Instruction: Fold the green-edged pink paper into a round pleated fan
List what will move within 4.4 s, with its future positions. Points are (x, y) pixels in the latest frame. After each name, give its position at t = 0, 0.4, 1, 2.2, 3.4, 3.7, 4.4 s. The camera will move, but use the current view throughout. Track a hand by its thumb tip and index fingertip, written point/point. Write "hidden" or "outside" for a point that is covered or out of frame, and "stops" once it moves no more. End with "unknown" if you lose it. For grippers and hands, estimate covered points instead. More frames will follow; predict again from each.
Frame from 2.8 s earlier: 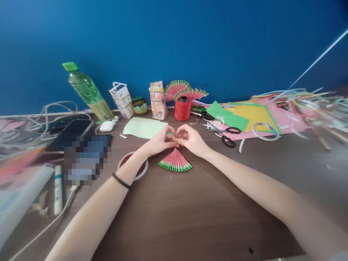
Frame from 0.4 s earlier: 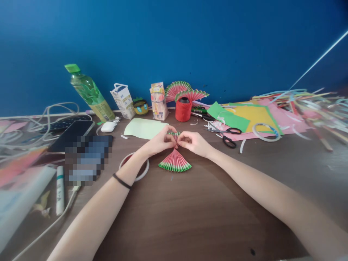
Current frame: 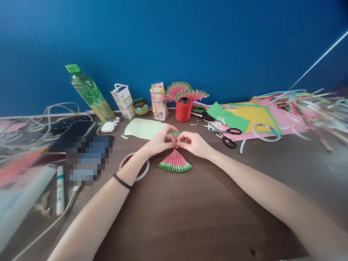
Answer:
green-edged pink pleated paper fan: (175, 150) (175, 150) (175, 148) (179, 147) (179, 144) (178, 143) (176, 143)
left hand: (178, 145)/(177, 133) (177, 144)/(177, 134) (175, 143)/(176, 128) (178, 141)/(177, 133) (176, 138)/(175, 132) (175, 138)/(174, 135) (177, 136)/(172, 135)
right hand: (177, 145)/(180, 145) (177, 145)/(179, 146) (178, 146)/(180, 146) (178, 144)/(178, 142) (179, 140)/(182, 141) (178, 141)/(181, 141) (179, 138)/(181, 136)

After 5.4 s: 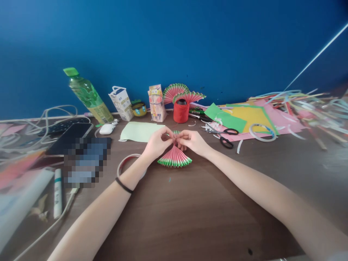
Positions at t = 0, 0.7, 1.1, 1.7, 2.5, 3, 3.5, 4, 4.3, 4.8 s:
left hand: (174, 140)/(172, 139) (174, 140)/(171, 139) (174, 141)/(172, 141) (172, 140)/(170, 139) (174, 140)/(171, 138) (173, 140)/(171, 139) (168, 139)/(168, 135) (164, 141)/(168, 138) (164, 142)/(168, 139) (167, 142)/(170, 141)
right hand: (176, 141)/(177, 141) (176, 142)/(175, 140) (176, 142)/(176, 141) (177, 144)/(179, 144) (176, 142)/(174, 142) (179, 141)/(178, 143) (179, 143)/(179, 146) (182, 145)/(182, 147) (182, 146)/(182, 147) (182, 142)/(178, 142)

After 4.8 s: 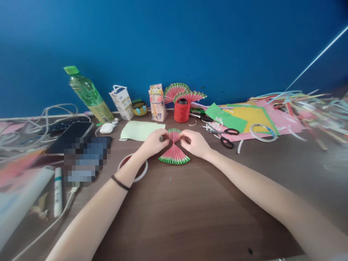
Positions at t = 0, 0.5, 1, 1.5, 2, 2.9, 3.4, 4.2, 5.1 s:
green-edged pink pleated paper fan: (174, 145) (174, 146) (174, 147) (175, 146) (175, 144) (176, 144) (175, 144) (177, 138) (173, 136)
left hand: (167, 141)/(170, 141) (172, 144)/(173, 145) (172, 144)/(173, 146) (172, 144)/(174, 146) (173, 144)/(174, 144) (172, 144)/(174, 145) (172, 143)/(174, 144) (175, 140)/(175, 137) (174, 137)/(174, 136)

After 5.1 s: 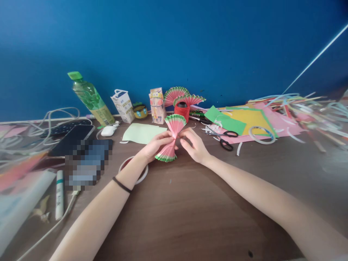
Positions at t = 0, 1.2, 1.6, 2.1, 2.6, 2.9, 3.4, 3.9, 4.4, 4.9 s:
green-edged pink pleated paper fan: (173, 138) (174, 139) (170, 136) (175, 146) (175, 147) (174, 148) (170, 150) (172, 151) (175, 149) (175, 150)
left hand: (174, 139)/(175, 138) (173, 139)/(172, 138) (170, 134)/(170, 134) (177, 142)/(178, 142) (176, 142)/(173, 146) (176, 147)/(170, 150) (169, 145)/(168, 148) (172, 146)/(171, 149) (172, 145)/(170, 148) (167, 149)/(168, 151)
right hand: (181, 140)/(178, 140) (180, 142)/(175, 142) (182, 139)/(177, 135) (182, 139)/(172, 136) (181, 140)/(172, 137) (182, 140)/(173, 138) (184, 144)/(171, 140) (176, 144)/(176, 147) (176, 143)/(178, 147) (178, 146)/(180, 149)

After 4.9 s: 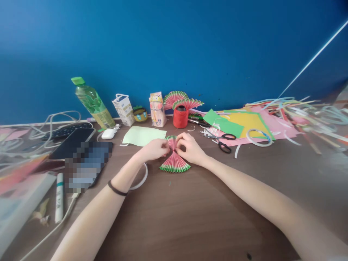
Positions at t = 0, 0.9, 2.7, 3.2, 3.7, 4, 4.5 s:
green-edged pink pleated paper fan: (174, 152) (174, 152) (172, 150) stops
black-handled scissors: (219, 139) (219, 139) (218, 140) (220, 138) (213, 131) (208, 126) (194, 142)
left hand: (167, 152)/(168, 153) (173, 145)/(171, 149) (170, 144)/(171, 147) stops
right hand: (177, 148)/(179, 152) (176, 145)/(178, 148) (227, 139)/(223, 137) (232, 136)/(224, 138) unknown

